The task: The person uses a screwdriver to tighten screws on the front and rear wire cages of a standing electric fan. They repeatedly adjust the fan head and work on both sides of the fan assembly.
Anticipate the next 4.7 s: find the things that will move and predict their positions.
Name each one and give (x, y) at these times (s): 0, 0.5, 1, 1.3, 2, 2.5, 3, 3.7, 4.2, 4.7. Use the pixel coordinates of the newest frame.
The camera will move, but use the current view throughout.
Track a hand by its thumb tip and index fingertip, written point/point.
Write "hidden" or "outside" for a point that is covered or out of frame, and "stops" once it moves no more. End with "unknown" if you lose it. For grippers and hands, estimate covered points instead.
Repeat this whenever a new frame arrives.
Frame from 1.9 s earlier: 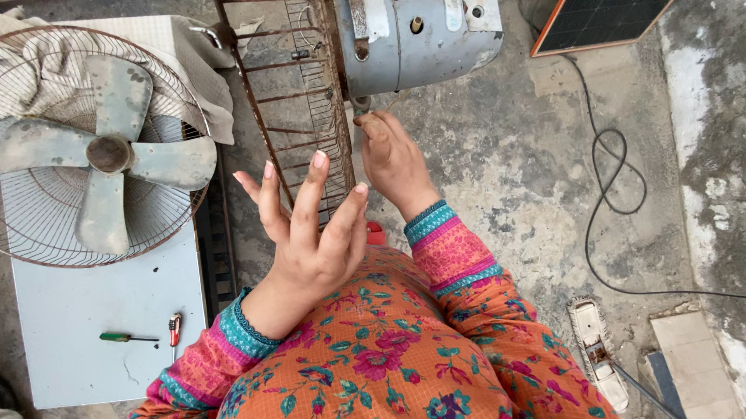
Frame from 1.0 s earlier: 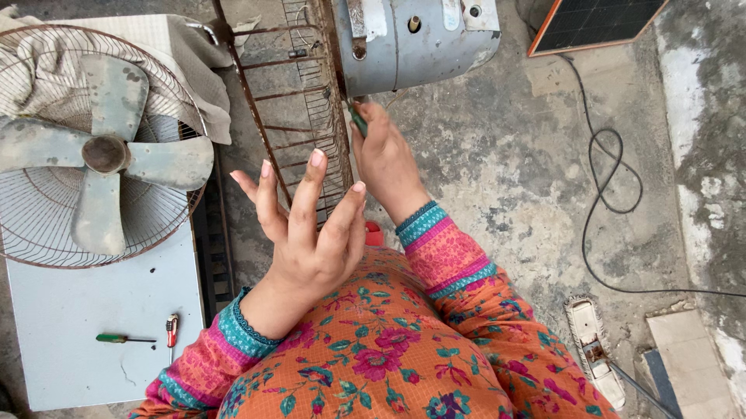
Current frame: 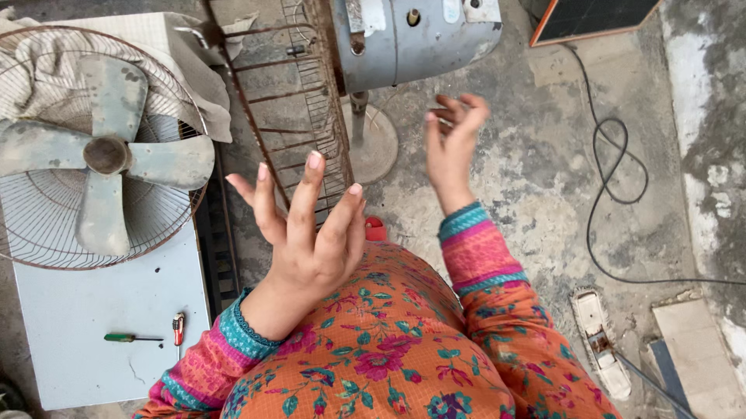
small teal-handled screwdriver: (395, 143) (428, 168) (461, 194) (461, 194) (461, 194) (473, 169) (479, 155) (498, 63) outside outside
left hand: (355, 205)/(355, 190) (391, 232)/(423, 233) (448, 266)/(474, 252) (468, 253)/(481, 225) (419, 203)/(421, 182) (408, 194)/(416, 174) (406, 184)/(413, 168) (401, 215)/(403, 216) (375, 184)/(349, 210) (359, 175)/(357, 215)
right hand: (434, 115)/(461, 97) (473, 151)/(508, 138) (510, 221)/(549, 219) (510, 233)/(544, 226) (452, 195)/(463, 181) (405, 208)/(418, 200) (434, 166)/(452, 165) (500, 149)/(539, 161) (431, 92)/(479, 94) outside

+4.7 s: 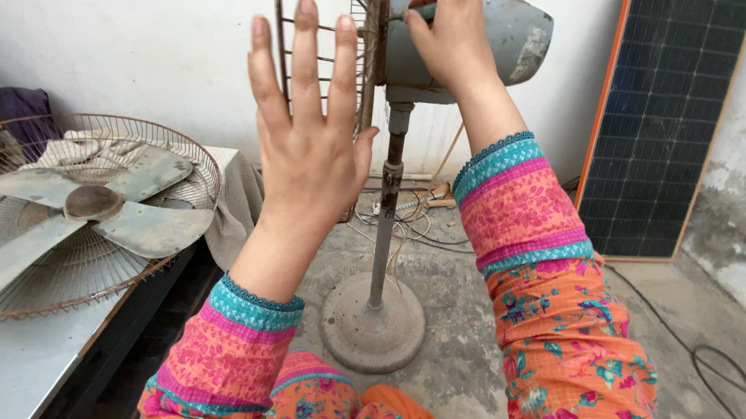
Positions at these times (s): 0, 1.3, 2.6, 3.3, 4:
small teal-handled screwdriver: (420, 13) hidden (401, 4) hidden hidden
left hand: (360, 129)/(343, 37) (372, 123)/(359, 37) stops

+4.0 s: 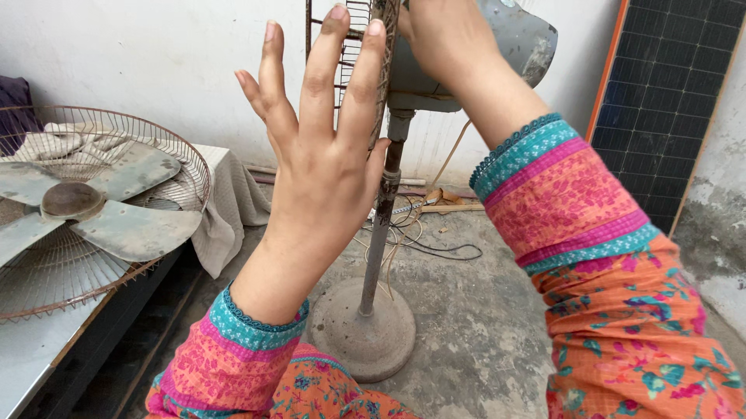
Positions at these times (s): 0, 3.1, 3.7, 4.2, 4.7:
small teal-handled screwdriver: hidden hidden (433, 18) (520, 22) (543, 76)
grey pedestal fan with rusty rear wire cage: (415, 63) (415, 63) (415, 63) (430, 55) (435, 84)
left hand: (376, 134)/(379, 39) (373, 141)/(365, 73) (379, 148)/(363, 77) (388, 180)/(385, 111) (386, 228)/(373, 202)
right hand: (395, 11)/outside (400, 17)/outside (422, 10)/(440, 5) (516, 24)/(525, 10) (533, 63)/(571, 39)

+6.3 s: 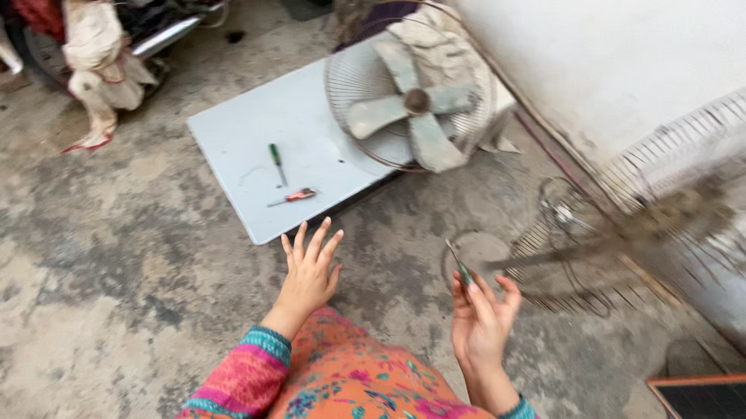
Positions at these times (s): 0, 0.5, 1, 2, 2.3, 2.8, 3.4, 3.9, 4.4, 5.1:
small teal-handled screwdriver: (462, 269) (371, 178) (331, 144) (319, 123) (319, 120) (312, 119) (312, 117) (312, 100) (358, 122) (504, 336)
small dark screw: (340, 161) (340, 161) (340, 161) hidden hidden hidden hidden (316, 159) (347, 178) (447, 302)
left hand: (338, 267)/(340, 231) (276, 201)/(258, 165) (277, 148)/(260, 118) (279, 156)/(259, 132) (279, 157)/(260, 137) (278, 156)/(259, 136) (278, 155)/(259, 134) (281, 114)/(272, 100) (329, 129)/(326, 107) (455, 301)/(463, 270)
right hand: (476, 288)/(498, 277) (372, 182)/(379, 178) (331, 150)/(333, 135) (323, 126)/(321, 105) (323, 123)/(321, 101) (318, 124)/(314, 104) (316, 122)/(314, 107) (304, 112)/(311, 92) (344, 133)/(361, 112) (471, 315)/(511, 318)

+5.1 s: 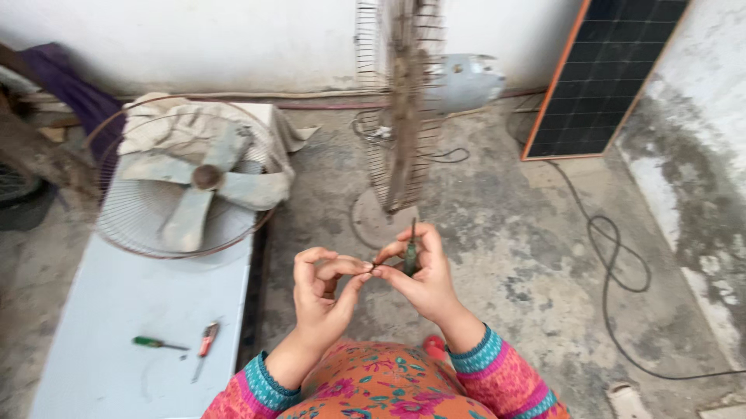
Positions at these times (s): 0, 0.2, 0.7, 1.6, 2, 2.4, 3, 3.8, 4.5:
small teal-handled screwdriver: (410, 253) (504, 246) (607, 214) (622, 71) (600, 23) (553, 8) outside (376, 38) (360, 54)
small dark screw: (373, 268) (465, 261) (570, 216) (584, 74) (565, 44) (524, 33) (449, 24) (376, 63) (373, 72)
left hand: (360, 277)/(335, 255) (455, 269)/(432, 239) (569, 224)/(528, 173) (582, 81)/(537, 50) (567, 51)/(514, 40) (526, 40)/(479, 37) (449, 31)/(403, 32) (381, 72)/(356, 87) (378, 75)/(352, 88)
right hand: (380, 269)/(400, 238) (470, 260)/(493, 234) (572, 221)/(596, 205) (592, 73)/(606, 60) (573, 37)/(584, 14) (535, 28)/(538, 5) (453, 17)/outside (376, 59)/(363, 39) (370, 71)/(350, 59)

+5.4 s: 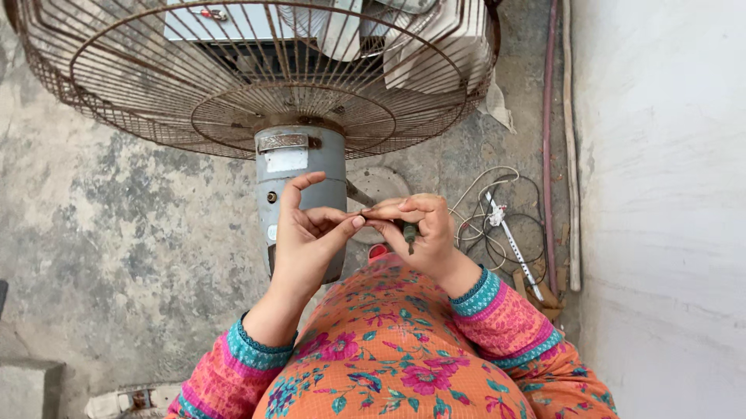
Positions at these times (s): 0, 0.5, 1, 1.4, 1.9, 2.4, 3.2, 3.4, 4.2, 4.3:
small teal-handled screwdriver: (410, 234) (417, 152) (384, 90) (368, 94) (367, 105) (357, 100) (344, 96) (342, 98) (339, 93) (339, 89)
grey pedestal fan with rusty rear wire cage: (301, 172) (301, 172) (287, 81) (290, 72) (305, 122) (310, 113) (302, 121) (301, 121) (296, 128) (295, 129)
small dark screw: (361, 216) (375, 146) (355, 77) (340, 73) (351, 83) (351, 77) (344, 81) (340, 82) hidden hidden
left hand: (356, 220)/(323, 177) (357, 179)/(316, 145) (319, 129)/(284, 85) (311, 121)/(276, 80) (301, 122)/(322, 107) (310, 118)/(326, 105) (295, 128)/(315, 113) (293, 129)/(313, 114) stops
right hand: (377, 218)/(403, 204) (383, 152)/(412, 129) (361, 86)/(383, 72) (342, 75)/(368, 71) (352, 86)/(372, 93) (349, 79)/(366, 86) (342, 83)/(361, 88) (341, 84)/(359, 88) (345, 87)/(354, 87) (345, 85)/(355, 83)

